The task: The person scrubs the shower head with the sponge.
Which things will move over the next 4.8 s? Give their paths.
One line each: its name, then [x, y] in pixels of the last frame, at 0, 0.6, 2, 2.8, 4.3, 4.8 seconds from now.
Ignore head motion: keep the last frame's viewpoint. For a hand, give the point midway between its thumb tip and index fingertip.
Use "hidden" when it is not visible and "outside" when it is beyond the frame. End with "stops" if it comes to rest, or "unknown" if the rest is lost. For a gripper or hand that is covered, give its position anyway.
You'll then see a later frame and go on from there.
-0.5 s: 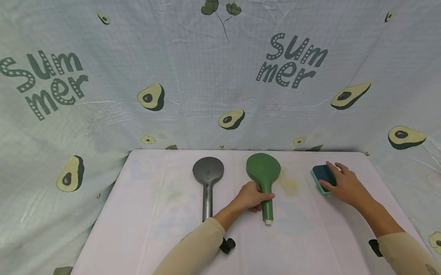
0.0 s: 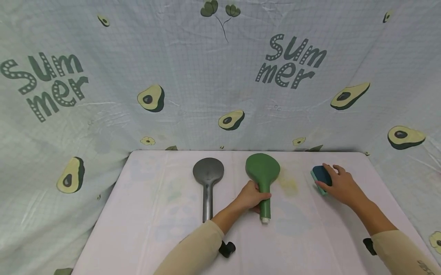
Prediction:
green shower head: [263, 177] [263, 172] [242, 144] [236, 140] [240, 127] [242, 147]
blue and teal sponge: [322, 179] [321, 178] [308, 156] [254, 135] [235, 145] [253, 109]
left hand: [264, 193] [264, 185] [240, 166] [232, 164] [232, 164] [234, 167]
right hand: [317, 174] [317, 176] [304, 155] [251, 143] [231, 155] [247, 119]

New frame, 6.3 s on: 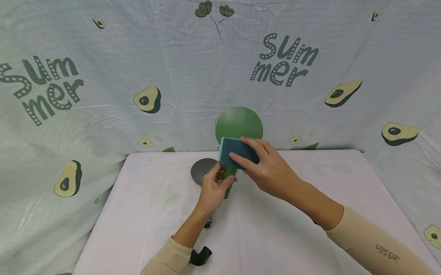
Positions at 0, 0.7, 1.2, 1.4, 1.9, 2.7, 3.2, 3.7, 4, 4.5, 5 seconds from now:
green shower head: [238, 134] [236, 143] [229, 141] [235, 143] [225, 136] [230, 144] [232, 130] [241, 153] [242, 158] [241, 162] [240, 155]
blue and teal sponge: [237, 153] [259, 120] [248, 138] [261, 116] [241, 147] [249, 122] [232, 149] [247, 118] [237, 139] [234, 143] [238, 133]
left hand: [229, 166] [228, 165] [226, 162] [228, 164] [226, 160] [227, 165] [231, 169] [240, 172] [243, 174] stops
right hand: [236, 162] [254, 130] [246, 148] [256, 124] [237, 155] [246, 131] [232, 158] [242, 129] [234, 149] [231, 151] [234, 143]

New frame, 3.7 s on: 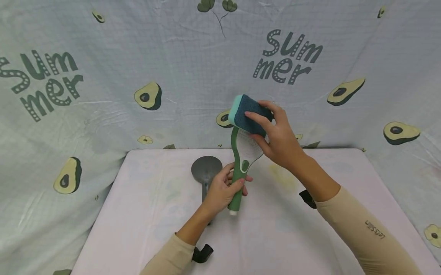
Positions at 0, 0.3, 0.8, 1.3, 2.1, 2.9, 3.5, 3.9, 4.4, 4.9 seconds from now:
green shower head: [243, 150] [244, 156] [243, 160] [242, 153] [245, 159] [249, 139] [247, 151] [241, 136] [243, 146] [241, 136]
blue and teal sponge: [249, 115] [239, 137] [236, 141] [241, 131] [243, 140] [241, 156] [254, 127] [249, 156] [265, 115] [246, 157]
right hand: [245, 127] [236, 147] [234, 149] [237, 141] [239, 148] [239, 163] [250, 138] [246, 163] [259, 127] [243, 166]

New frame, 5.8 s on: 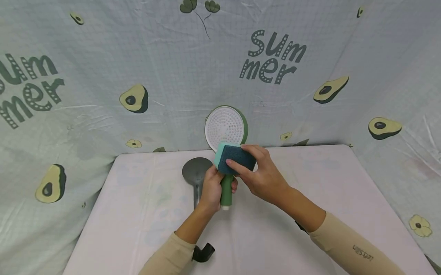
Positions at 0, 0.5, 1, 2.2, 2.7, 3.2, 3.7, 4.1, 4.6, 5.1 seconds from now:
green shower head: [227, 137] [230, 147] [224, 140] [232, 148] [240, 154] [240, 152] [252, 141] [235, 157] [244, 141] [224, 150]
blue and teal sponge: [234, 159] [258, 118] [253, 148] [271, 130] [261, 131] [271, 128] [240, 157] [252, 141] [237, 161] [270, 144]
left hand: [226, 165] [227, 169] [224, 163] [221, 160] [225, 166] [227, 166] [225, 167] [227, 166] [221, 162] [219, 157]
right hand: [232, 167] [253, 130] [253, 149] [271, 131] [258, 140] [267, 137] [239, 166] [248, 151] [237, 170] [264, 155]

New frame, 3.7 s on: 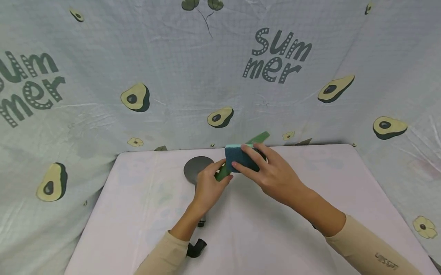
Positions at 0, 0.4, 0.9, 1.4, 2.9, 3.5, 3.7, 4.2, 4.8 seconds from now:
green shower head: [255, 141] [237, 157] [247, 142] [226, 150] [222, 128] [225, 130] [230, 130] [225, 132] [229, 136]
blue and teal sponge: [243, 158] [255, 142] [240, 162] [273, 146] [243, 145] [235, 186] [240, 160] [239, 189] [250, 145]
left hand: [227, 167] [228, 167] [223, 163] [221, 157] [214, 131] [216, 130] [221, 132] [217, 132] [224, 137]
right hand: [241, 167] [251, 152] [239, 171] [266, 157] [239, 153] [233, 192] [235, 168] [236, 194] [245, 154]

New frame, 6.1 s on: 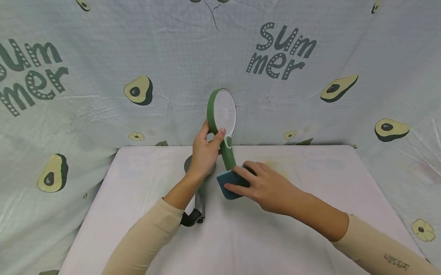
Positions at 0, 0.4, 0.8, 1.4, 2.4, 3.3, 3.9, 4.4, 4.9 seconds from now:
green shower head: [224, 127] [225, 126] [217, 125] [217, 124] [216, 125] [215, 126] [214, 126] [213, 131] [212, 135]
blue and teal sponge: [233, 184] [236, 158] [243, 165] [247, 163] [252, 175] [251, 181] [229, 189] [256, 170] [261, 165]
left hand: [219, 121] [219, 124] [207, 126] [207, 124] [207, 124] [205, 124] [204, 125] [197, 122] [205, 126]
right hand: [235, 188] [235, 165] [238, 170] [246, 163] [250, 182] [250, 185] [229, 195] [252, 177] [258, 173]

